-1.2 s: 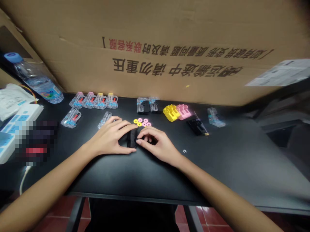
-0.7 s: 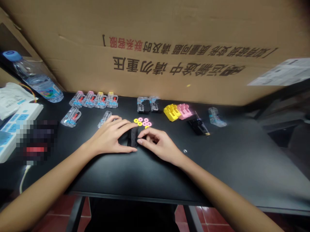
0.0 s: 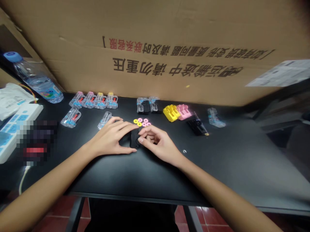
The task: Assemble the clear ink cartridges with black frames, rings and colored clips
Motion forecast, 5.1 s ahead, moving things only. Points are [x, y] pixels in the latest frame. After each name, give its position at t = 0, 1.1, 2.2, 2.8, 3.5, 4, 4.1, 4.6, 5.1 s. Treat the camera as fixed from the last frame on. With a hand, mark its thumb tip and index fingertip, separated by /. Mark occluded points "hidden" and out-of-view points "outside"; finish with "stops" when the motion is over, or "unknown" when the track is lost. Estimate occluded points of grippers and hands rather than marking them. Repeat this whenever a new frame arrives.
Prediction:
black plastic frame: [135, 139] [134, 130] [135, 136] [140, 141] [145, 134] [147, 131] [148, 130] [147, 135] [147, 136]
clear cartridge with dark tip: [105, 119] [105, 119] [105, 119] [105, 119] [111, 124] [122, 127] [126, 128] [129, 133] [131, 133]
left hand: [136, 150]/[139, 128] [136, 143]/[136, 122] [135, 146]/[138, 125] [137, 150]/[143, 127] [116, 122]/[106, 119] [129, 128]/[122, 126] [132, 132]/[126, 127] [132, 139]/[133, 132] [134, 141]/[133, 137]
right hand: [138, 139]/[140, 136] [143, 133]/[142, 133] [139, 144]/[139, 141] [140, 142]/[138, 141] [144, 129]/[152, 136] [145, 128]/[145, 129] [145, 129]/[145, 125] [140, 141]/[145, 134] [141, 142]/[148, 136]

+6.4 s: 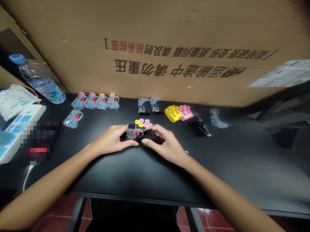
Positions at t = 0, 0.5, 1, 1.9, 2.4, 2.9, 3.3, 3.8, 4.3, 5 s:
black plastic frame: [149, 135] [145, 143] [142, 136] [143, 133] [130, 116] [129, 121] [131, 120] [130, 116] [135, 106] [135, 106]
clear cartridge with dark tip: [134, 133] [136, 144] [139, 130] [139, 123] [125, 109] [124, 114] [130, 114] [127, 110] [131, 103] [131, 103]
left hand: [138, 143]/[137, 132] [136, 140]/[145, 123] [136, 137]/[137, 134] [139, 138]/[134, 141] [128, 122]/[123, 127] [124, 121]/[115, 130] [127, 128]/[128, 127] [125, 127]/[130, 119] [139, 133]/[137, 112] [120, 121]/[119, 105]
right hand: [142, 139]/[146, 135] [143, 138]/[137, 125] [146, 136]/[138, 131] [139, 139]/[153, 148] [149, 135]/[150, 113] [148, 137]/[147, 115] [149, 135]/[142, 123] [149, 134]/[142, 127] [146, 135]/[140, 133] [200, 109]/[203, 121]

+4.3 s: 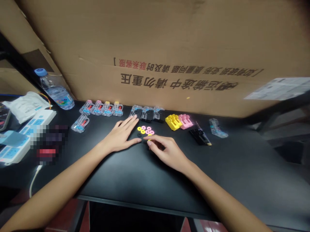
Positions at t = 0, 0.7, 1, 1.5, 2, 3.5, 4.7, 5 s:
black plastic frame: [198, 136] [198, 136] [196, 136] [163, 147] [149, 151] [139, 141] [142, 139] [142, 138]
clear cartridge with dark tip: [80, 123] [80, 123] [80, 123] [79, 124] [97, 127] [101, 125] stops
small black ring: [139, 135] [139, 135] [139, 135] [139, 135] [139, 135] [145, 142] hidden hidden
left hand: [141, 139]/[140, 119] [124, 128]/[124, 112] [124, 129]/[124, 114] [117, 125]/[106, 108] [132, 134]/[123, 113] [138, 150]/[139, 135] [143, 149]/[144, 133] [139, 143]/[141, 137]
right hand: [148, 142]/[142, 140] [199, 119]/[203, 130] [186, 131]/[197, 138] [158, 140]/[167, 148] [147, 142]/[155, 152] [148, 146]/[145, 146] [145, 142]/[147, 138] [145, 144]/[145, 135]

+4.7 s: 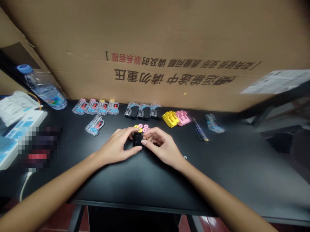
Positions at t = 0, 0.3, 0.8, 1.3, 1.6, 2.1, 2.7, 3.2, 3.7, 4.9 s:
black plastic frame: [137, 139] [137, 139] [138, 141] [141, 143] [150, 138] [149, 141] [147, 139] [147, 139] [147, 141] [146, 148]
clear cartridge with dark tip: [95, 125] [95, 125] [95, 125] [95, 125] [100, 129] [109, 136] [130, 137] [132, 137] [134, 137] [137, 151]
left hand: [139, 148]/[140, 131] [135, 142]/[138, 136] [133, 140]/[134, 141] [136, 144]/[136, 140] [108, 118]/[105, 115] [118, 130]/[107, 127] [132, 143]/[133, 130] [134, 145]/[135, 133] [136, 147]/[135, 134] [132, 140]/[141, 134]
right hand: [142, 141]/[144, 137] [142, 143]/[141, 134] [142, 147]/[141, 139] [140, 147]/[141, 140] [144, 141]/[148, 134] [141, 145]/[143, 138] [141, 144]/[141, 137] [140, 145]/[143, 144] [138, 146]/[142, 145] [140, 143]/[145, 152]

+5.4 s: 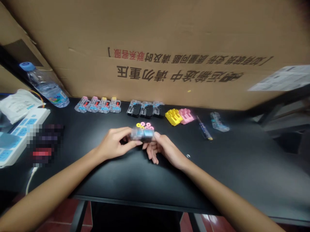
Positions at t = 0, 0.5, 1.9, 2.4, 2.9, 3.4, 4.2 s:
black plastic frame: [147, 139] [125, 134] [146, 135] [147, 128] [140, 136] [137, 140] [126, 114]
clear cartridge with dark tip: [142, 134] [138, 122] [138, 129] [139, 125] [132, 138] [131, 135] [121, 111]
clear cartridge with yellow tip: [115, 105] [115, 105] [115, 105] [115, 107] [114, 131] [111, 130] [104, 134]
left hand: [138, 141]/[138, 138] [135, 130]/[133, 132] [139, 140]/[135, 140] [121, 124]/[122, 115] [117, 125]/[116, 125] [114, 124]/[114, 124] [111, 122]/[112, 120]
right hand: [149, 133]/[146, 150] [154, 128]/[155, 129] [142, 141]/[143, 140] [147, 135]/[147, 138] [143, 141]/[142, 136] [137, 148]/[132, 137] [124, 128]/[123, 112]

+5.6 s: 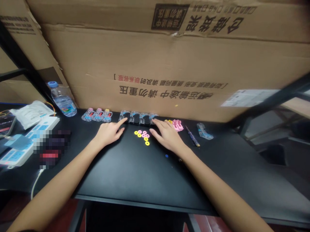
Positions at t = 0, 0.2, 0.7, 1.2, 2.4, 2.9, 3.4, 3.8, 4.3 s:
clear cartridge with yellow tip: hidden [115, 136] [119, 135] [124, 135] [123, 129] stops
yellow plastic frame: [168, 122] [167, 127] [164, 129] [164, 129] [138, 141] stops
left hand: [122, 128]/[125, 118] [118, 124]/[121, 119] [122, 133]/[123, 133] [126, 136]/[128, 136] [138, 153]/[140, 137] [139, 157]/[141, 139] stops
right hand: [153, 128]/[152, 120] [164, 123]/[164, 119] [163, 126]/[164, 127] [167, 128]/[166, 130] [147, 142]/[148, 141] [149, 146]/[146, 146] [145, 147]/[147, 148] [141, 143]/[141, 143] [141, 141]/[144, 139]

